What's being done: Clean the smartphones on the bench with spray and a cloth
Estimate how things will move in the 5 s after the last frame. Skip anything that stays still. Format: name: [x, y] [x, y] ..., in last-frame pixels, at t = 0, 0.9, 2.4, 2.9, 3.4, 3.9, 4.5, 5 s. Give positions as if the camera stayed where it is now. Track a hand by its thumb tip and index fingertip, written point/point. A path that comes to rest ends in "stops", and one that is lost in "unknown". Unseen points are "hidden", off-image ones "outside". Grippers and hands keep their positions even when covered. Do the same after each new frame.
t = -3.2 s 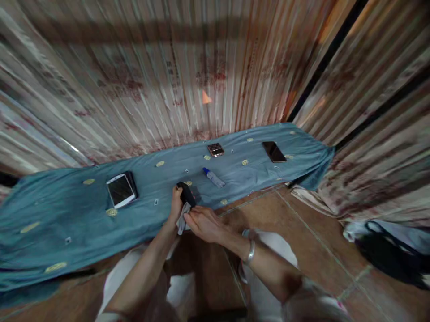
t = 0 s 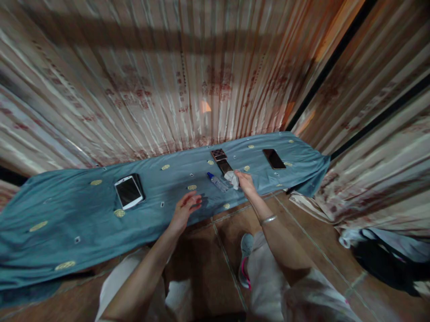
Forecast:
gray cleaning cloth: [232, 180] [178, 208] [171, 209] [175, 211] [179, 214] [179, 214] [180, 214] [175, 215]
clear spray bottle with blue cap: [218, 182] [218, 182] [204, 194] [193, 205] [191, 209] [192, 210] [199, 190] [195, 188]
left hand: [198, 197]/[197, 193] [175, 204]/[180, 205] [167, 213]/[169, 201] [172, 212]/[176, 201] [175, 211]/[179, 204] [175, 211]/[180, 206] [172, 211]/[177, 202] [166, 213]/[172, 201]
right hand: [235, 169]/[231, 178] [178, 206]/[178, 207] [202, 188]/[195, 191] [188, 208]/[186, 187] [191, 215]/[180, 202] [191, 215]/[181, 201] [200, 195]/[195, 178] unknown

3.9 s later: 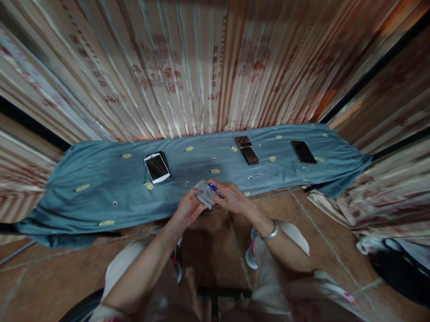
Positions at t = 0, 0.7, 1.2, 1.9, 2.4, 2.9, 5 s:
gray cleaning cloth: [205, 194] [206, 195] [201, 195] [201, 193] [201, 189] [200, 186] [210, 180]
clear spray bottle with blue cap: [218, 191] [222, 174] [221, 171] stops
white smartphone: [157, 167] [157, 167] [157, 167] [157, 167] [157, 167] [157, 167] [169, 176]
left hand: [201, 190]/[207, 186] [199, 190]/[203, 182] [193, 191]/[198, 181] [197, 191]/[201, 188] [196, 190]/[195, 184] [197, 191]/[197, 189] [182, 187]/[155, 166]
right hand: [216, 197]/[206, 182] [223, 179]/[219, 162] unknown

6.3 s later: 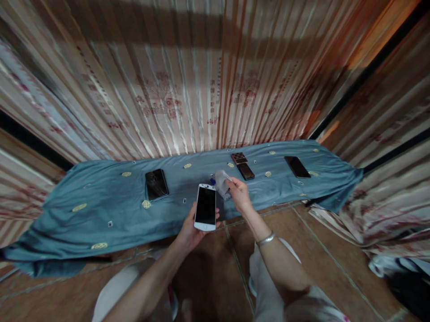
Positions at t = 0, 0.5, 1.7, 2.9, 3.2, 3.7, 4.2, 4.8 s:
gray cleaning cloth: [222, 182] [201, 193] [204, 185] [189, 196] [191, 196] [204, 183] [190, 189] [191, 188]
white smartphone: [206, 207] [199, 206] [203, 211] [195, 202] [195, 202] [197, 203] [185, 194] [197, 192]
left hand: [197, 203]/[213, 205] [191, 201]/[202, 198] [199, 202]/[206, 205] [181, 197]/[195, 198] [183, 199]/[193, 198] [192, 200]/[199, 204] [178, 193]/[185, 192] [182, 192]/[197, 193]
right hand: [225, 180]/[222, 179] [202, 213]/[192, 197] [202, 205]/[201, 185] [189, 231]/[186, 206] [188, 231]/[186, 205] [200, 202]/[204, 181] [189, 216]/[188, 193] [190, 218]/[190, 194]

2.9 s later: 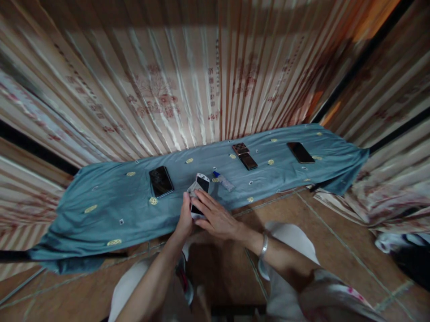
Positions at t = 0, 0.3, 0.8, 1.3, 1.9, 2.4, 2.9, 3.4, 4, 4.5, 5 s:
gray cleaning cloth: [193, 190] [195, 189] [207, 176] [194, 183] [195, 182] [194, 184] [203, 172] [188, 185] [193, 186] [197, 182] [194, 182]
white smartphone: [200, 195] [200, 195] [202, 196] [189, 189] [200, 186] [198, 186] [194, 187] [189, 187] [188, 185] [195, 190] [198, 194]
left hand: [186, 192]/[200, 192] [188, 193]/[198, 192] [197, 193]/[204, 197] [182, 188]/[190, 186] [186, 187]/[201, 187] [190, 190]/[198, 186] unknown
right hand: [196, 223]/[191, 199] [195, 223]/[191, 199] [205, 195]/[207, 174] [195, 209]/[192, 187] [196, 211]/[194, 188] [194, 212]/[191, 190] [202, 192]/[204, 172] [187, 216]/[186, 192] [192, 212]/[191, 189] [195, 207]/[195, 184] [195, 208]/[192, 187]

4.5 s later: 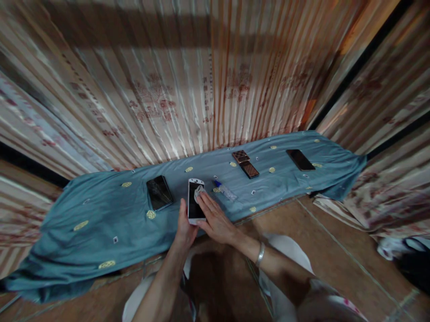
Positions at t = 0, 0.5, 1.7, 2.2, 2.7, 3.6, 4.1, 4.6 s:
gray cleaning cloth: [199, 193] [196, 194] [183, 209] [184, 223] [183, 218] [205, 187] [188, 200] [183, 214]
white smartphone: [196, 201] [200, 206] [174, 203] [176, 206] [187, 205] [200, 209] [198, 208] [185, 201]
left hand: [186, 199]/[199, 195] [190, 203]/[202, 201] [165, 204]/[175, 198] [167, 204]/[181, 198] [171, 206]/[194, 205] [195, 207]/[203, 204] [183, 204]/[199, 198] [169, 202]/[194, 197]
right hand: [197, 221]/[197, 196] [197, 223]/[193, 200] [189, 220]/[183, 206] [191, 230]/[177, 221] [195, 230]/[178, 219] [212, 201]/[204, 185] [203, 221]/[186, 207] [199, 236]/[181, 224]

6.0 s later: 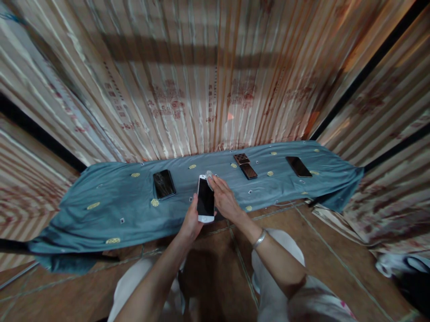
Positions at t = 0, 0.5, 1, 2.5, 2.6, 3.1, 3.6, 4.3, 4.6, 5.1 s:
gray cleaning cloth: [210, 177] [217, 193] [225, 192] [206, 181] [209, 177] [206, 186] [215, 178] [221, 176] [221, 176] [213, 181]
white smartphone: [206, 199] [208, 191] [210, 191] [207, 205] [210, 204] [208, 202] [214, 205] [214, 201] stops
left hand: [198, 193]/[208, 191] [208, 199]/[206, 187] [206, 198]/[199, 182] [205, 196]/[215, 206] [207, 196]/[215, 208] [206, 195]/[214, 202] [216, 197]/[220, 207] [211, 196]/[222, 201] [206, 193]/[220, 195] [202, 192]/[217, 199]
right hand: [218, 192]/[208, 177] [219, 181]/[214, 183] [222, 182]/[219, 184] [214, 199]/[204, 184] [216, 197]/[206, 182] [214, 202]/[203, 189] [221, 191]/[212, 180] [225, 187]/[218, 175] [225, 187]/[218, 176] [217, 199]/[208, 184]

